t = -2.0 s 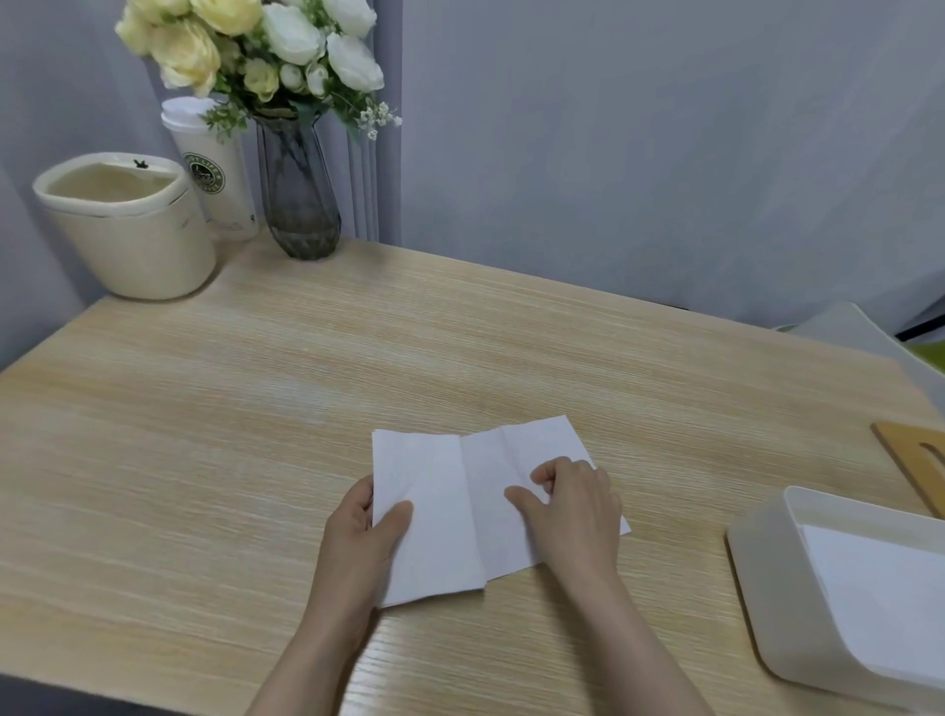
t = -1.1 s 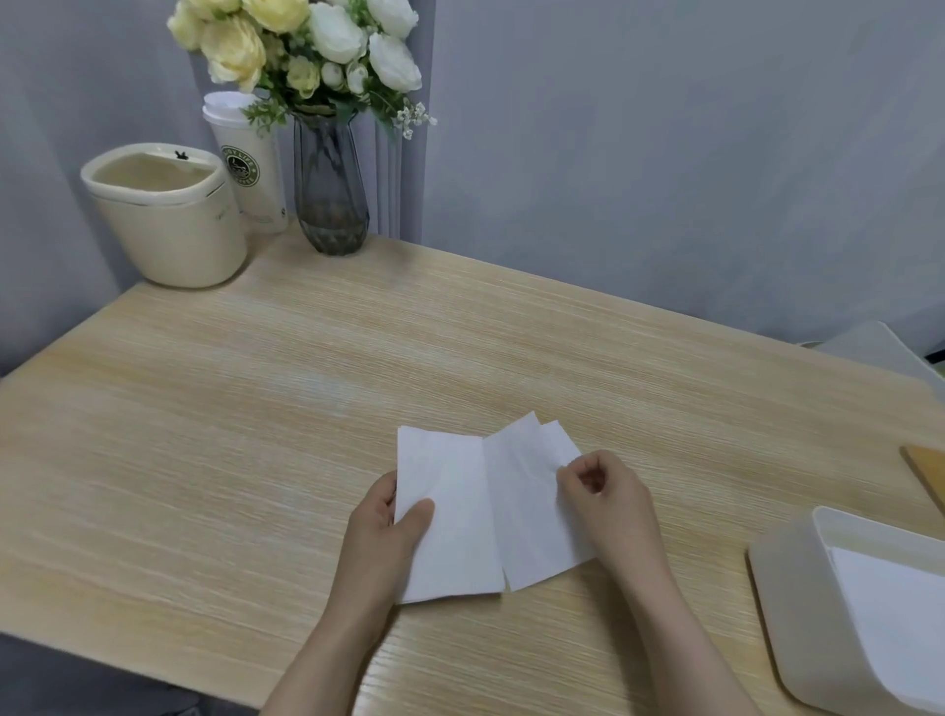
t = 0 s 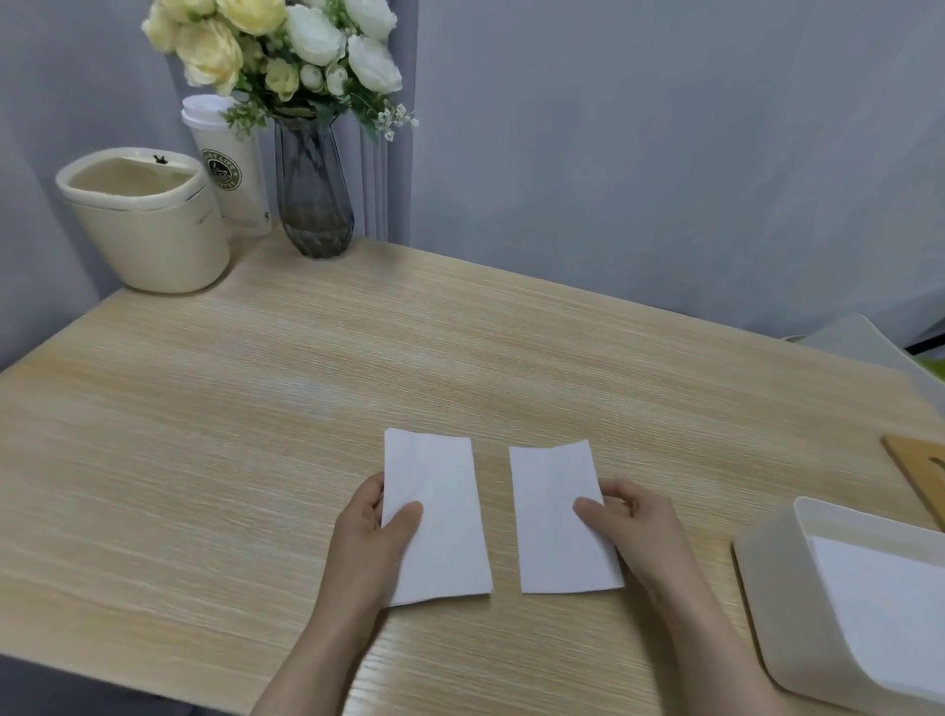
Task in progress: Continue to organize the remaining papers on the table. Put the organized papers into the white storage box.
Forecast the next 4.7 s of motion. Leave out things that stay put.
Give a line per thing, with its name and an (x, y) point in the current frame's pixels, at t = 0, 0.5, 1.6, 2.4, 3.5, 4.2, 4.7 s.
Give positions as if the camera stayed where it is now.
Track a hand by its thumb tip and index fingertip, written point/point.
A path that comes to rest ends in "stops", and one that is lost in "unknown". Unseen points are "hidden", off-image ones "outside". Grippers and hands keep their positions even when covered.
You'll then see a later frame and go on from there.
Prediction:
stack of white paper tissues: (437, 515) (488, 521) (488, 528) (519, 533) (599, 511) outside outside
folded white paper tissue: (564, 518) (592, 481) (490, 518) hidden hidden hidden hidden
left hand: (416, 509)/(417, 477) (472, 514)/(467, 480) (451, 494)/(465, 481) (500, 498)/(470, 452) (556, 517)/(560, 467) (884, 590)/(911, 552) (899, 615)/(882, 555)
right hand: (577, 505)/(575, 490) (620, 482)/(612, 483) (521, 512)/(515, 516) (538, 524)/(536, 466) (665, 529)/(666, 498) outside outside

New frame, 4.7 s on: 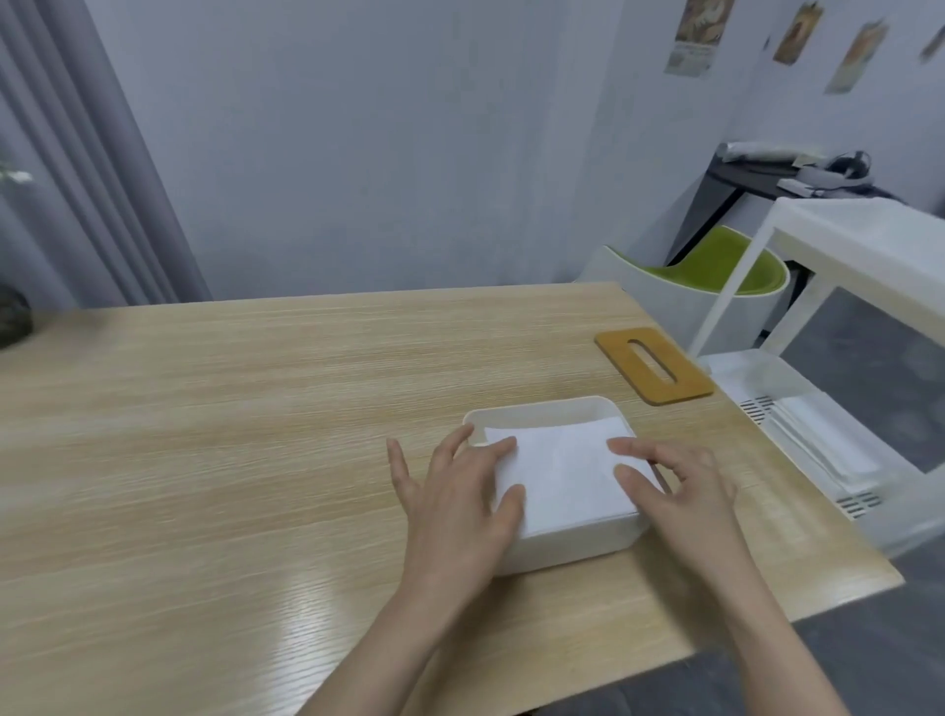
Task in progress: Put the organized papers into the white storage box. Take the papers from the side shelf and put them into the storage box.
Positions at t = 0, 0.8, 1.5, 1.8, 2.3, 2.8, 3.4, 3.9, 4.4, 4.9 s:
stack of white paper tissues: (569, 475) (555, 476) (536, 402) (540, 401) (538, 398) (538, 400) (526, 408) stops
left hand: (519, 477)/(516, 433) (556, 558)/(548, 503) (527, 450)/(528, 425) (529, 466)/(527, 422) (521, 425)/(532, 426) (515, 471)/(529, 427) (742, 453)/(749, 413) (736, 465)/(727, 446) stops
right hand: (612, 466)/(608, 448) (586, 534)/(576, 468) (567, 438)/(553, 393) (576, 434)/(556, 408) (584, 456)/(557, 419) (575, 442)/(549, 404) (785, 425)/(788, 402) (801, 432)/(826, 409) (812, 426)/(824, 421) (847, 427)/(837, 421)

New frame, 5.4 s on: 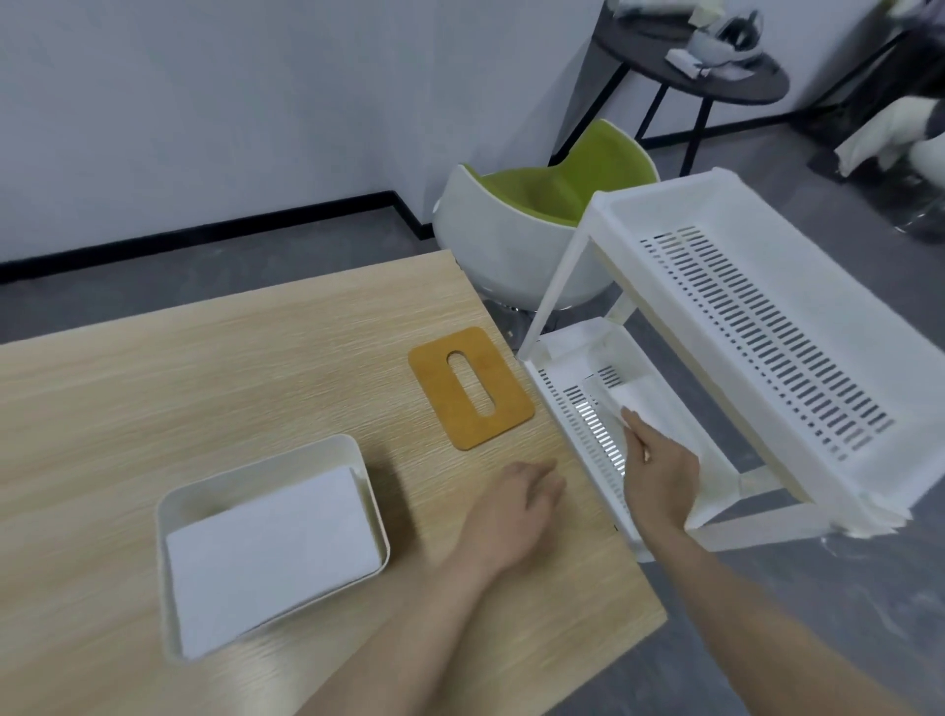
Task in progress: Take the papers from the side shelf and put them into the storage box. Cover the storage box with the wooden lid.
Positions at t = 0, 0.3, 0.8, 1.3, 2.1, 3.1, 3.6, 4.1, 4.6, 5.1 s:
folded white paper tissue: (613, 406) (536, 457) (404, 571) (314, 653) (254, 562) (245, 574) (259, 553) stops
left hand: (559, 472)/(555, 454) (497, 425)/(525, 445) (381, 517)/(380, 478) (262, 575)/(266, 550) (167, 558)/(158, 535) (269, 605)/(272, 582) (295, 657)/(282, 602) (313, 665)/(300, 571) (325, 625)/(301, 537) (341, 588)/(323, 483)
right hand: (632, 428)/(628, 408) (590, 475)/(561, 448) (440, 600)/(429, 499) (375, 542)/(366, 554) (349, 509)/(352, 441) (322, 574)/(310, 543) (324, 605)/(340, 566) (320, 615)/(329, 560) (405, 446)/(403, 406) (445, 450)/(441, 417)

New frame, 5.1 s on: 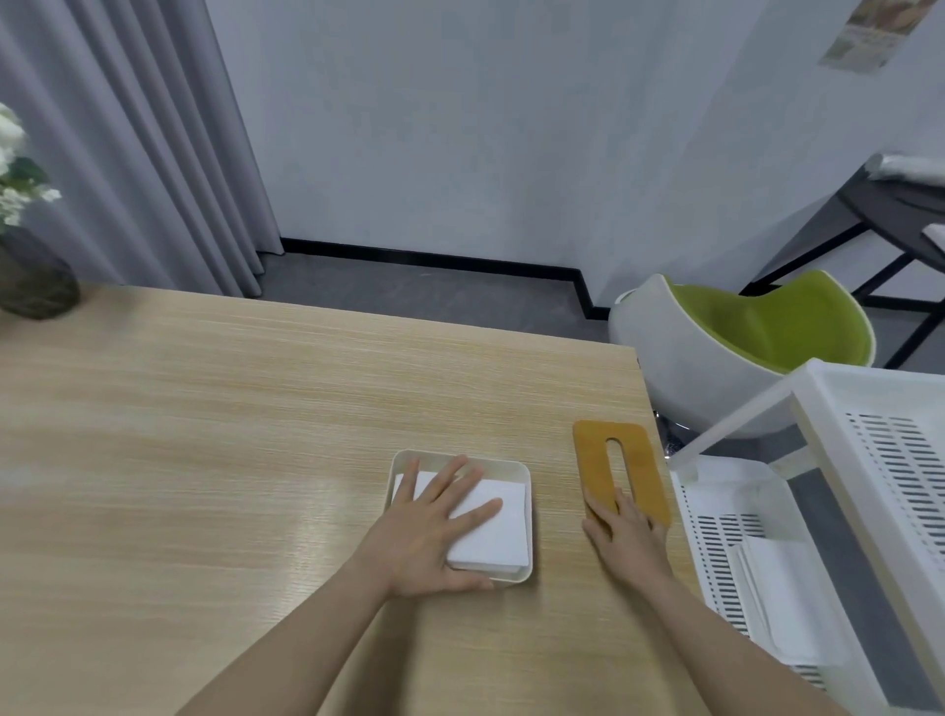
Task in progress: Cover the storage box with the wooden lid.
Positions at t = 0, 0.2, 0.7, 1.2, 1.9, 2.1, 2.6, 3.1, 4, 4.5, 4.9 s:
slotted wooden lid: (620, 474) (621, 491) (624, 517) (635, 528) (461, 509) (456, 512) stops
left hand: (490, 579)/(498, 494) (492, 576)/(499, 492) (491, 576)/(499, 494) (491, 574)/(500, 493) (422, 587)/(420, 507) (411, 585)/(417, 520) (426, 574)/(431, 525) (430, 549)/(444, 504) (433, 540)/(451, 491) (434, 550)/(445, 480) (434, 549)/(436, 473)
right hand: (584, 515)/(587, 486) (594, 550)/(586, 521) (571, 542)/(605, 506) (603, 557)/(630, 516) (492, 577)/(468, 538) (493, 577)/(467, 544) (495, 572)/(469, 545) (498, 555)/(488, 496) (493, 560)/(492, 495) (500, 555)/(487, 505) (497, 554)/(485, 504)

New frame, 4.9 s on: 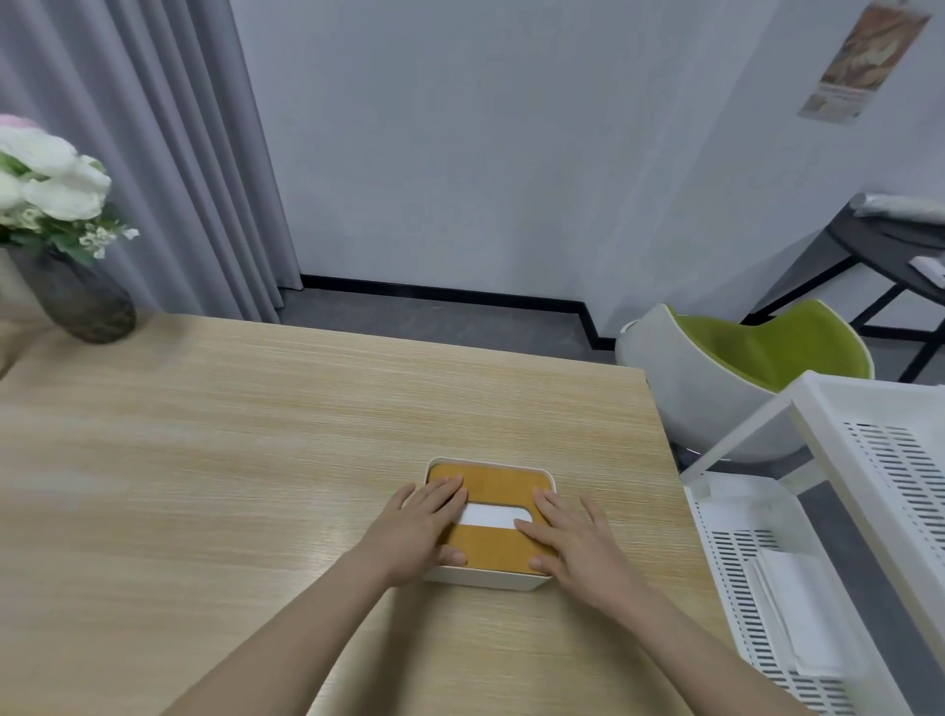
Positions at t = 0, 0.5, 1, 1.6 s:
left hand: (468, 548)/(467, 478) (466, 548)/(467, 478) (481, 585)/(486, 499) (470, 617)/(468, 536)
right hand: (527, 553)/(513, 508) (527, 552)/(512, 508) (521, 580)/(507, 512) (524, 567)/(506, 505)

